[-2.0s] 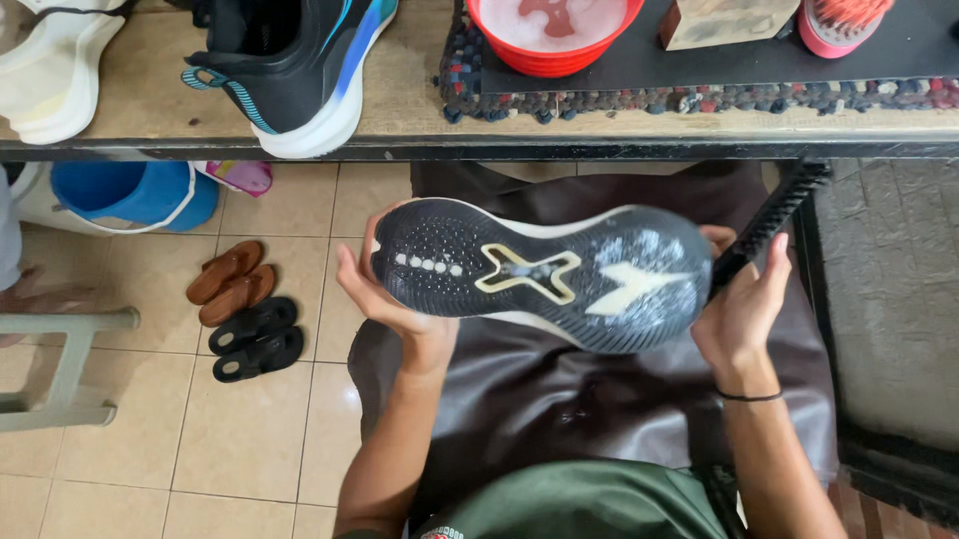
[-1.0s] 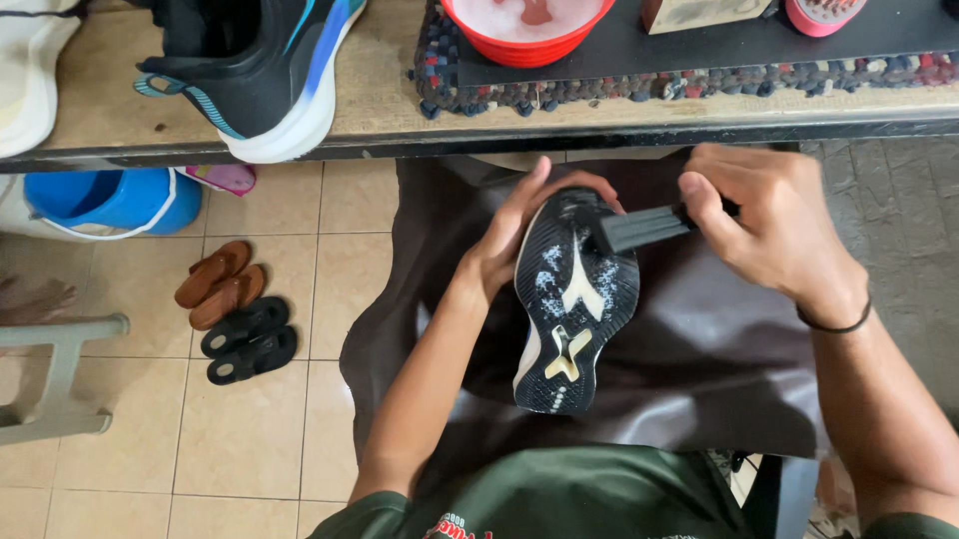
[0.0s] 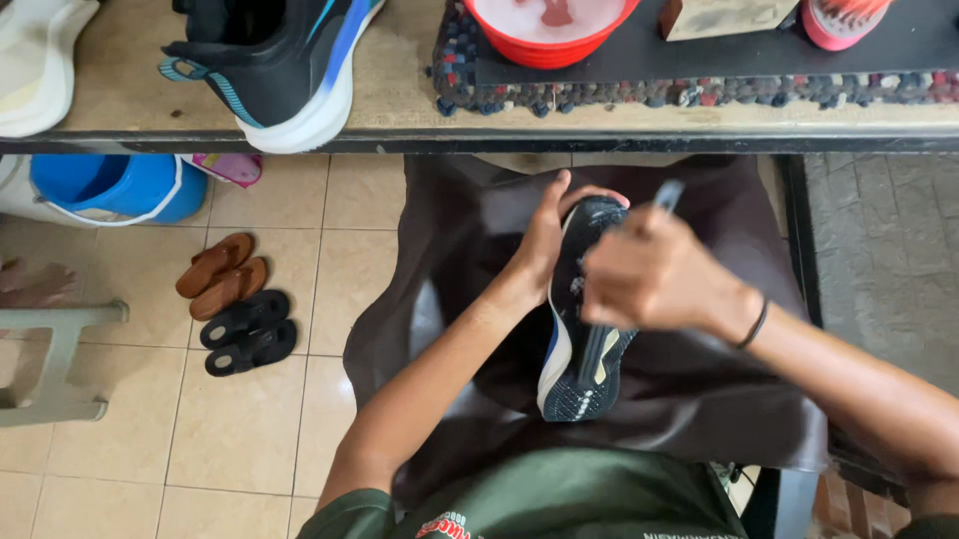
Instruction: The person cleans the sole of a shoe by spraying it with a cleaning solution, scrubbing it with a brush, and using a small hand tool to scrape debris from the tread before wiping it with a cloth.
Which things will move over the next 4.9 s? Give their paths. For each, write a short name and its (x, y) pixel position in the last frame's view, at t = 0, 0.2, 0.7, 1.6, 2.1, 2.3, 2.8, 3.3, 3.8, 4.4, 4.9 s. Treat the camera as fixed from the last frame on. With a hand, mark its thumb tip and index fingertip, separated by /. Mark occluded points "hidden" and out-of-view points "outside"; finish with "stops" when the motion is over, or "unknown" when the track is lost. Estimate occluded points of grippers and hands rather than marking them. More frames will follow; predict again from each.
black sneaker with black and cream sole: (577, 317) (604, 320) (612, 324) (618, 324) (625, 346) (626, 339) (610, 319) (598, 315) (585, 310) (586, 307) (577, 313)
black long-handled scrub brush: (614, 307) (658, 223) (645, 247) (667, 221) (630, 310) (638, 268) (701, 185) (666, 256) (642, 332) (659, 284) (608, 325)
left hand: (568, 183)/(620, 203) (576, 191)/(628, 211) (588, 190)/(621, 202) (596, 193)/(628, 202) (614, 212)/(629, 238) (615, 217)/(635, 240) (603, 201)/(640, 210) (598, 192)/(634, 200) (576, 186)/(607, 208) (580, 188)/(619, 198) (580, 188)/(620, 200)
right hand: (592, 265)/(627, 270) (631, 207)/(673, 216) (612, 224)/(647, 232) (645, 183)/(676, 205) (627, 224)/(650, 251) (659, 198)/(670, 223) (675, 165)/(704, 191) (648, 222)/(688, 243) (634, 283)/(660, 298) (639, 251)/(680, 263) (584, 276)/(620, 281)

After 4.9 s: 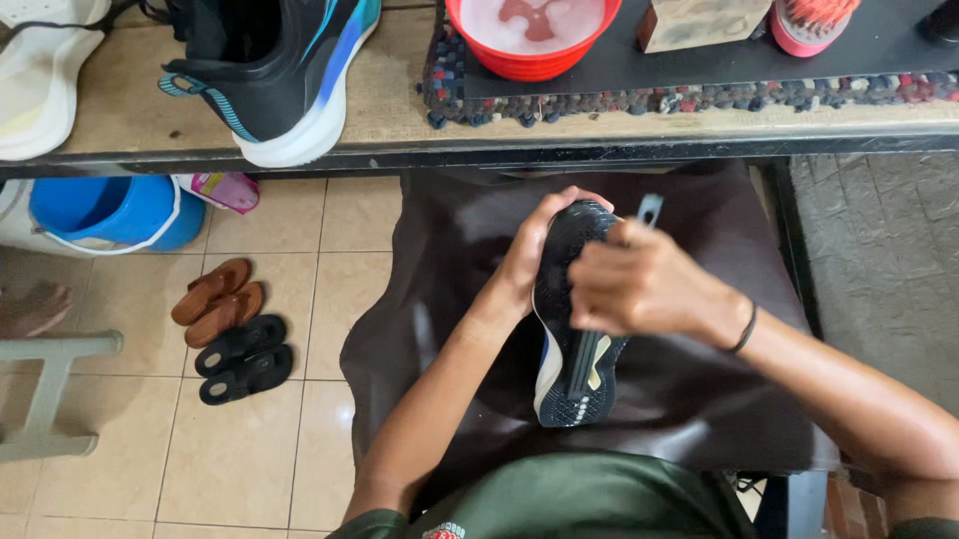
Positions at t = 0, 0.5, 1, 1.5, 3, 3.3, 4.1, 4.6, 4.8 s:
black sneaker with black and cream sole: (569, 314) (576, 321) (596, 317) (599, 318) (559, 304) (525, 299) (554, 298) (560, 298) (562, 300)
black long-handled scrub brush: (599, 322) (586, 317) (640, 214) (656, 173) (766, 221) (671, 271) (667, 262) (679, 245) (678, 246)
left hand: (568, 190)/(608, 201) (560, 188)/(606, 211) (575, 202)/(609, 205) (569, 206)/(609, 218) (512, 188)/(555, 212) (424, 234)/(500, 227) (466, 282)/(531, 268) (474, 292)/(563, 283) (497, 298)/(577, 287)
right hand: (574, 274)/(610, 278) (598, 240)/(618, 254) (652, 160)/(662, 189) (644, 151)/(651, 176) (789, 178)/(809, 226) (684, 225)/(687, 264) (705, 209)/(694, 249) (706, 198)/(702, 236) (708, 209)/(702, 216)

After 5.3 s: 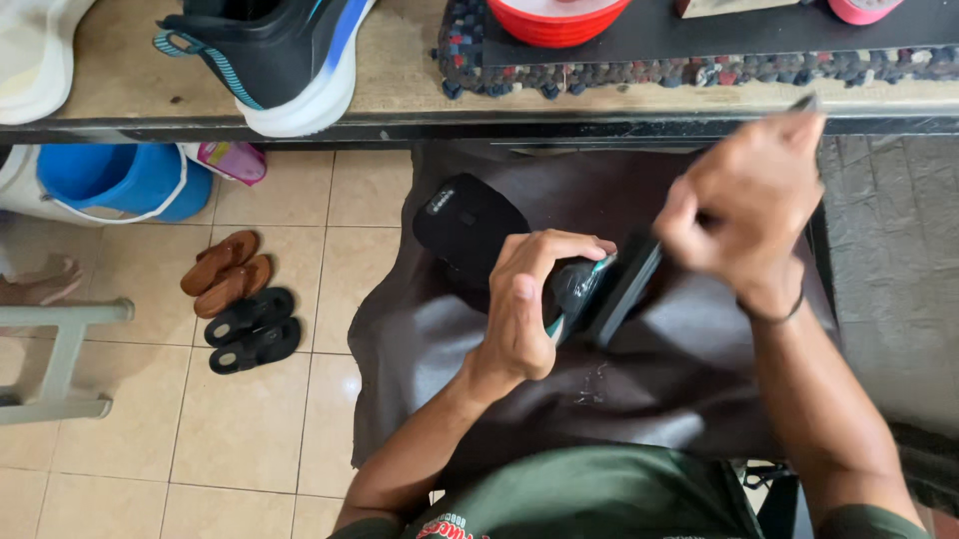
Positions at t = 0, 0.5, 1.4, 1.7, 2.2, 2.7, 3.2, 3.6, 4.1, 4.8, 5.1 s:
black sneaker with black and cream sole: (569, 292) (574, 295) (552, 275) (533, 265) (527, 289) (557, 305) (558, 296) (553, 295) (564, 296) (580, 302) (586, 301)
black long-handled scrub brush: (652, 258) (624, 285) (643, 197) (595, 247) (660, 214) (669, 264) (637, 294) (611, 318) (667, 332) (659, 280) (670, 253)
left hand: (525, 289)/(601, 256) (539, 287)/(575, 202) (491, 262)/(547, 192) (464, 232)/(566, 219) (430, 235)/(529, 252) (464, 231)/(534, 241) (475, 221)/(539, 223) (474, 221)/(538, 222) (521, 165)/(562, 188) (559, 168)/(605, 193) (565, 167)/(621, 189)
right hand: (660, 221)/(693, 240) (604, 212)/(646, 243) (657, 153)/(675, 194) (617, 179)/(630, 208) (665, 183)/(690, 211) (674, 232)/(681, 262) (654, 260)/(651, 288) (642, 267)/(639, 294) (687, 258)/(712, 298) (647, 232)/(676, 252) (645, 220)/(687, 238)

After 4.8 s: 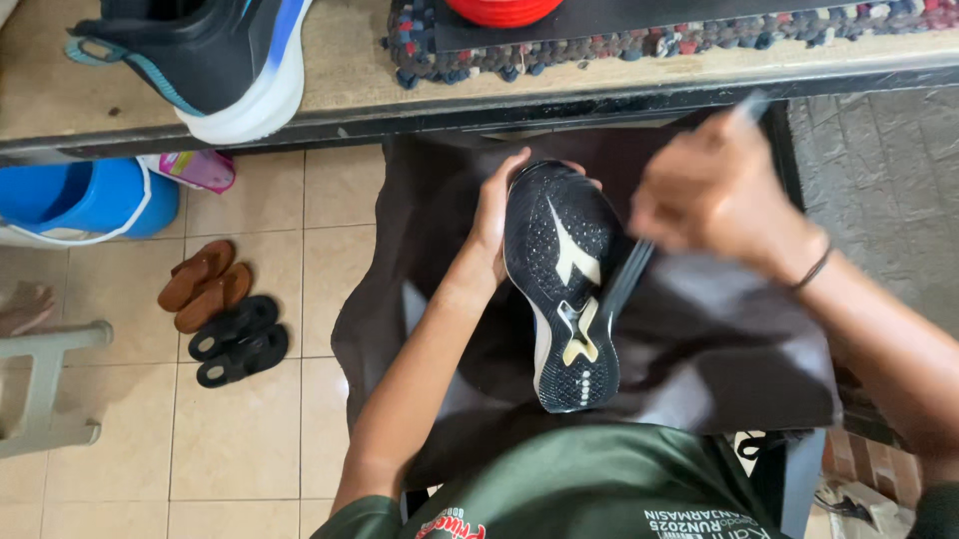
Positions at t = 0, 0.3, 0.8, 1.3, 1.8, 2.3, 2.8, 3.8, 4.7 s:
black sneaker with black and cream sole: (565, 284) (571, 284) (566, 283) (566, 277) (580, 303) (597, 286) (598, 296) (577, 286) (599, 298)
black long-handled scrub brush: (641, 258) (650, 229) (617, 285) (607, 333) (577, 294) (600, 158) (578, 256) (624, 305) (590, 246)
left hand: (532, 149)/(581, 171) (538, 147)/(597, 166) (537, 144)/(596, 161) (536, 147)/(587, 169) (553, 143)/(585, 169) (554, 141)/(607, 177) (548, 135)/(611, 175) (549, 140)/(616, 177) (557, 140)/(609, 171)
right hand: (626, 209)/(657, 227) (623, 197)/(667, 212) (595, 245)/(636, 250) (586, 264)/(622, 270) (575, 197)/(610, 210) (584, 114)/(619, 149) (557, 197)/(592, 213) (643, 214)/(684, 244) (575, 180)/(617, 200)

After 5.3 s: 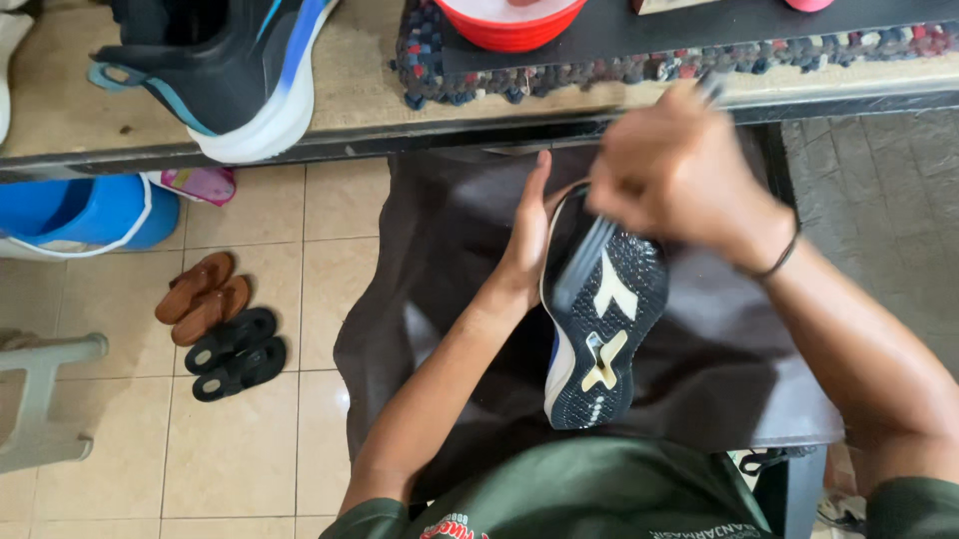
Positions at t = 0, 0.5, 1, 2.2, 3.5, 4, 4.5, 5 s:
black long-handled scrub brush: (602, 232) (582, 299) (595, 272) (626, 288) (713, 184) (616, 353) (611, 370) (607, 383)
left hand: (547, 164)/(573, 163) (543, 155)/(612, 180) (546, 153)/(608, 192) (557, 149)/(635, 194) (553, 150)/(608, 191) (564, 154)/(625, 206) (562, 156)/(625, 206) (558, 154)/(616, 201)
right hand: (596, 169)/(627, 199) (578, 203)/(623, 234) (623, 172)/(653, 204) (640, 218)/(679, 253) (734, 230)/(720, 173) (710, 341)/(639, 311) (707, 352)/(631, 333) (701, 356)/(632, 340)

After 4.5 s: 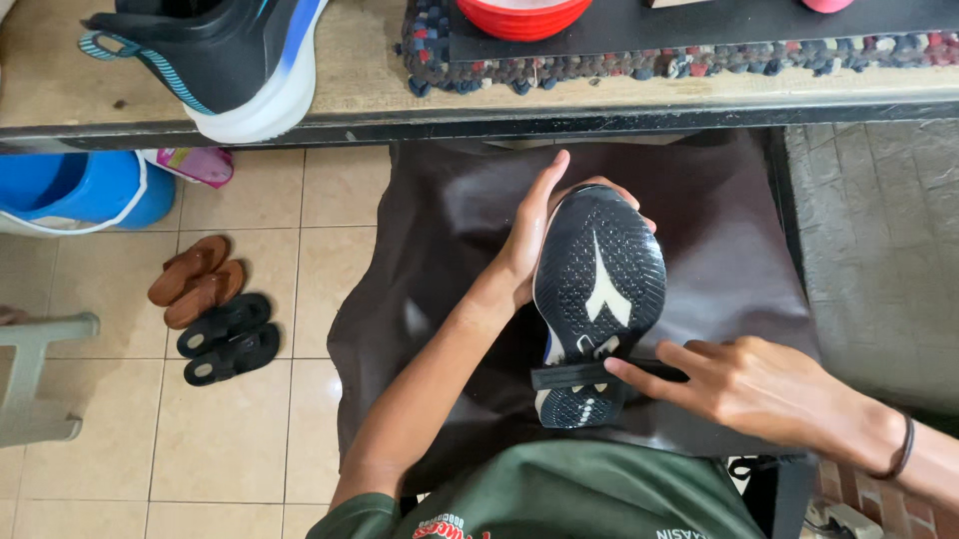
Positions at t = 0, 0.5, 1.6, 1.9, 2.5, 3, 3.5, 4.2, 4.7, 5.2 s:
black sneaker with black and cream sole: (596, 304) (590, 300) (599, 295) (603, 297) (592, 287) (593, 251) (587, 250) (559, 258) (550, 215) (660, 256)
black long-handled scrub brush: (607, 373) (603, 387) (666, 271) (677, 273) (644, 286) (748, 178) (691, 198) (633, 232) (760, 197) (822, 111)
left hand: (566, 157)/(628, 209) (562, 155)/(619, 204) (485, 220)/(620, 208) (506, 328)/(619, 188) (503, 349)/(583, 153) (388, 258)/(523, 212) (418, 285)/(537, 234) (389, 264)/(498, 225) (292, 236)/(355, 178) (534, 392)/(526, 344)
right hand: (704, 358)/(629, 337) (697, 362)/(629, 344) (675, 335)/(673, 298) (701, 332)/(697, 292) (676, 324)/(673, 284) (729, 267)/(752, 212) (671, 297)/(678, 254) (647, 283)/(650, 246) (758, 237)/(708, 227) (781, 187)/(755, 121)

